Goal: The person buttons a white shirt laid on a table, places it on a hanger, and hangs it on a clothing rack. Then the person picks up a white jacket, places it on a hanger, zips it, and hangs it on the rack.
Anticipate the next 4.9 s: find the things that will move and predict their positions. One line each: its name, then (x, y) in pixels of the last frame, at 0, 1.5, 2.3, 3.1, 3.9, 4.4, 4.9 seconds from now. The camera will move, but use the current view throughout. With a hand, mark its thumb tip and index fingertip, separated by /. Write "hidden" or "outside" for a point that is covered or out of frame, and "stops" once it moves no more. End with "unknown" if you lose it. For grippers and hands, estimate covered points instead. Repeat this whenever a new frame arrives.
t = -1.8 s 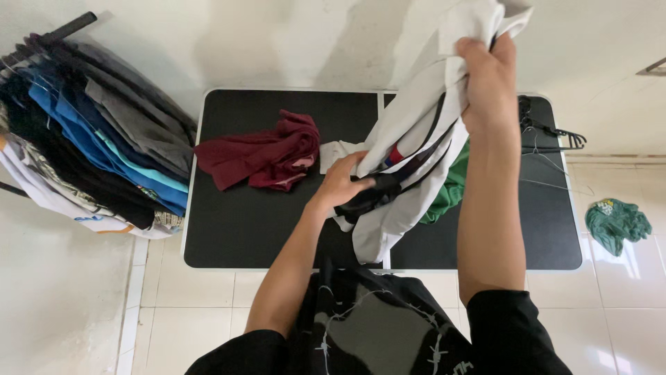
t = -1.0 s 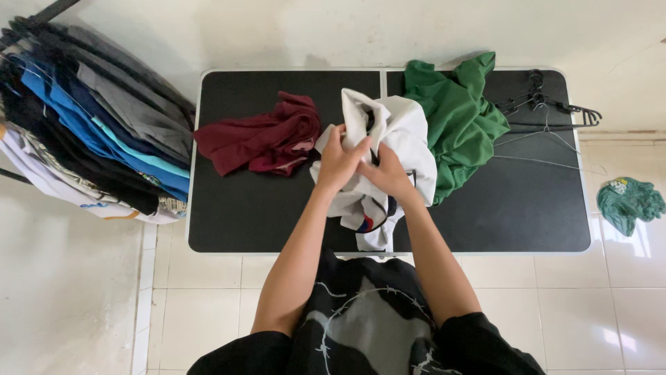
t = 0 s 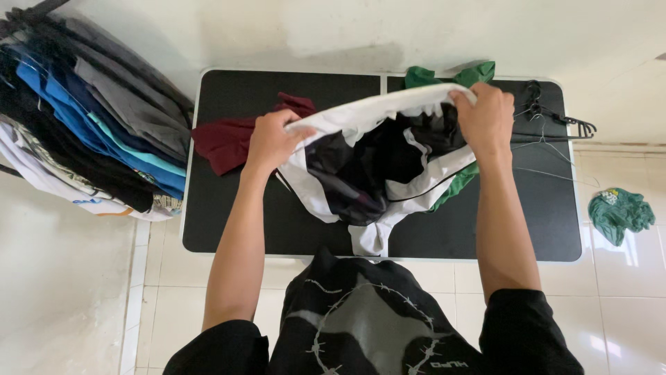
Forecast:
white jacket with red and blue stripes: (377, 161) (368, 160) (383, 169) (391, 182) stops
thin wire hanger: (543, 160) (543, 160) (543, 160) (520, 174) (513, 180) (551, 157) (463, 161)
left hand: (311, 131)/(299, 126) (295, 122)/(288, 106) (459, 137)/(460, 121) (524, 182)/(522, 172) (499, 192)/(495, 166) (545, 175)/(548, 145) (483, 189)/(482, 159)
right hand: (451, 93)/(466, 98) (431, 114)/(434, 114) (509, 125)/(512, 112) (542, 193)/(561, 154) (559, 189)/(577, 153) (610, 174)/(637, 134) (522, 187)/(538, 148)

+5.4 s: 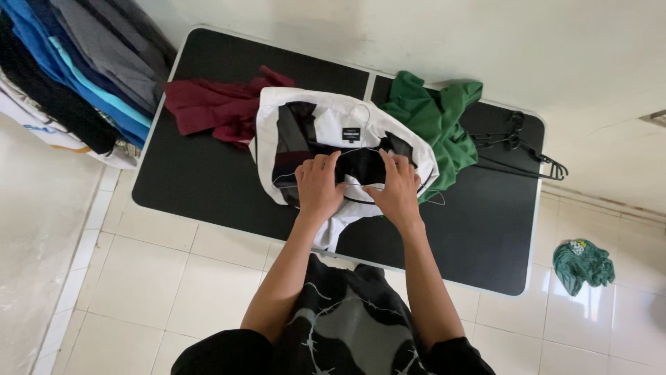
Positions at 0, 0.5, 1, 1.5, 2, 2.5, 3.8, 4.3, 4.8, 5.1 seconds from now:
white jacket with red and blue stripes: (343, 156) (343, 156) (343, 156) (330, 161) (303, 141) (303, 144) (313, 143) (320, 112) (311, 124) (310, 118)
thin wire hanger: (363, 167) (345, 161) (374, 148) (386, 138) (371, 107) (354, 108) (315, 103) (308, 61) (338, 48) (334, 50)
left hand: (342, 185)/(337, 152) (325, 184)/(318, 148) (301, 155)/(296, 135) (263, 104)/(265, 102) (284, 94)/(283, 86) (274, 95)/(270, 70) (279, 81)/(284, 69) (268, 44)/(273, 29) (304, 50)/(307, 42) (300, 49)/(294, 35)
right hand: (366, 192)/(382, 151) (342, 184)/(350, 140) (357, 168)/(370, 127) (369, 147)/(378, 106) (342, 121)/(364, 81) (329, 124)/(348, 82) (373, 125)/(378, 124) (408, 38)/(417, 54) (314, 92)/(318, 101) (341, 96)/(344, 98)

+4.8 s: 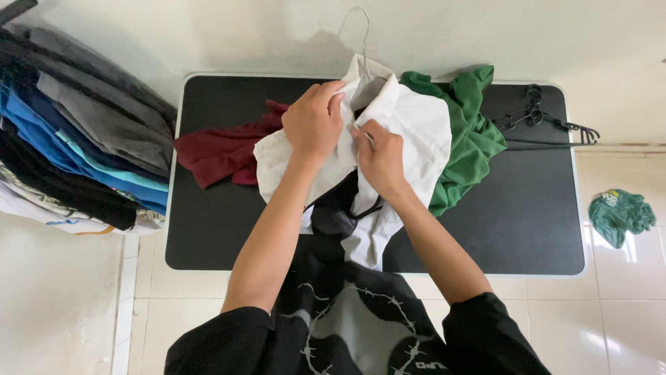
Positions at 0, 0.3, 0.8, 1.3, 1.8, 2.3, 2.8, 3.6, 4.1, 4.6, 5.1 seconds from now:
white jacket with red and blue stripes: (356, 161) (358, 158) (361, 157) (347, 126) (331, 105) (325, 131) (323, 140) (316, 103) (325, 111) (326, 116) (333, 120)
thin wire hanger: (364, 78) (363, 82) (375, 71) (345, 28) outside (326, 47) (319, 49) (324, 38) stops
left hand: (341, 93)/(343, 85) (340, 95)/(331, 82) (334, 94)/(323, 85) (283, 53)/(276, 55) (270, 19)/(272, 14) (275, 56)/(277, 53) (274, 62)/(275, 58) (252, 136)/(235, 128) (271, 159)/(266, 161) (281, 145)/(273, 137) (277, 160)/(273, 156)
right hand: (355, 131)/(360, 139) (385, 130)/(388, 131) (418, 91)/(425, 95) (410, 64)/(418, 66) (381, 26)/(386, 28) (360, 59)/(364, 58) (356, 63)/(361, 65) (359, 124)/(362, 115) (347, 184)/(349, 178) (360, 169)/(364, 159) (365, 155)/(364, 150)

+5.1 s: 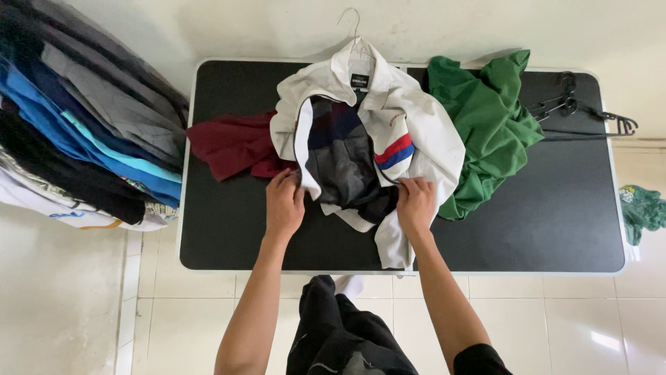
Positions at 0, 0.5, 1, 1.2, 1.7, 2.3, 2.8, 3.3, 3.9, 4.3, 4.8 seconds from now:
white jacket with red and blue stripes: (366, 144) (373, 165) (364, 148) (363, 141) (371, 158) (379, 174) (379, 177) (365, 174) (372, 166) stops
left hand: (302, 188)/(299, 184) (341, 154)/(336, 142) (325, 241)/(323, 207) (311, 231)/(317, 206) (318, 221)/(311, 214) (365, 228)/(361, 221) (373, 251)/(370, 237) (352, 253)/(351, 249) (355, 257)/(353, 252) (358, 249)/(359, 243) (351, 246)/(352, 242)
right hand: (402, 184)/(401, 178) (409, 151)/(412, 144) (398, 212)/(404, 182) (413, 204)/(418, 176) (435, 185)/(432, 177) (404, 222)/(409, 194) (374, 279)/(375, 240) (358, 256)/(359, 248) (381, 254)/(381, 250) (384, 250)/(377, 250) (374, 257)/(375, 253)

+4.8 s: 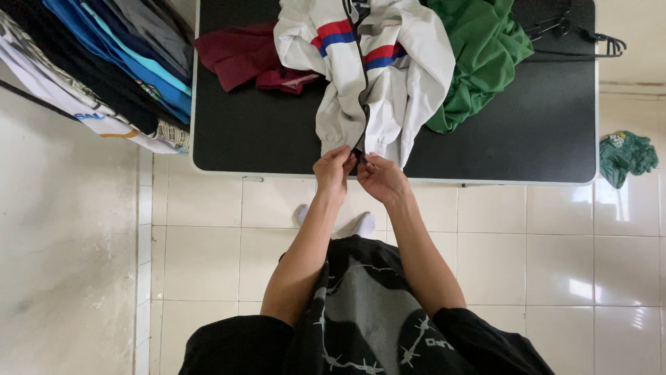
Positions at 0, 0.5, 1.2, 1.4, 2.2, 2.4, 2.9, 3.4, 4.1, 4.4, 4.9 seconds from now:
white jacket with red and blue stripes: (364, 65) (357, 66) (355, 67) (353, 68) (354, 66) (356, 65) (363, 65) (369, 71) stops
left hand: (346, 148)/(348, 146) (346, 144)/(341, 143) (347, 136)/(340, 138) (346, 133)/(339, 135) (346, 135)/(341, 134) (345, 132)/(348, 145) (354, 135)/(356, 145) (360, 148)/(357, 162) (369, 143)/(364, 158) (375, 152)/(366, 164) (370, 151)/(360, 151)
right hand: (368, 155)/(369, 153) (359, 154)/(369, 148) (360, 146)/(370, 145) (359, 144)/(368, 141) (361, 138)/(372, 138) (364, 138)/(375, 139) (366, 141)/(376, 140) (372, 147)/(382, 147) (378, 145)/(386, 141) (381, 141)/(394, 148) (381, 145)/(385, 140)

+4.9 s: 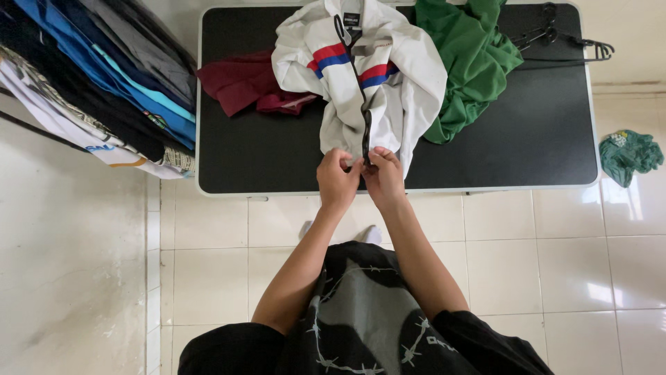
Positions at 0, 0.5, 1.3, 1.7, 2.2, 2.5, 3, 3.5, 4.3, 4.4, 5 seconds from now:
white jacket with red and blue stripes: (360, 81) (357, 74) (344, 57) (348, 60) (347, 58) (352, 65) (359, 65) (357, 64) (356, 57) stops
left hand: (362, 158)/(352, 158) (357, 149)/(359, 142) (345, 131)/(344, 131) (352, 126)/(350, 124) (356, 120)/(354, 120) (358, 117)/(355, 115) (350, 82)/(348, 83) (357, 97)/(357, 94) (353, 61)/(353, 58) (352, 62)/(352, 59) (353, 50)/(351, 49)
right hand: (372, 152)/(377, 147) (370, 156)/(378, 151) (349, 137)/(355, 136) (356, 146)/(362, 150) (356, 127)/(367, 123) (357, 135)/(367, 137) (362, 151)/(375, 151) (359, 107)/(366, 111) (356, 86)/(369, 79) (354, 75)/(367, 77) (352, 85)/(365, 87)

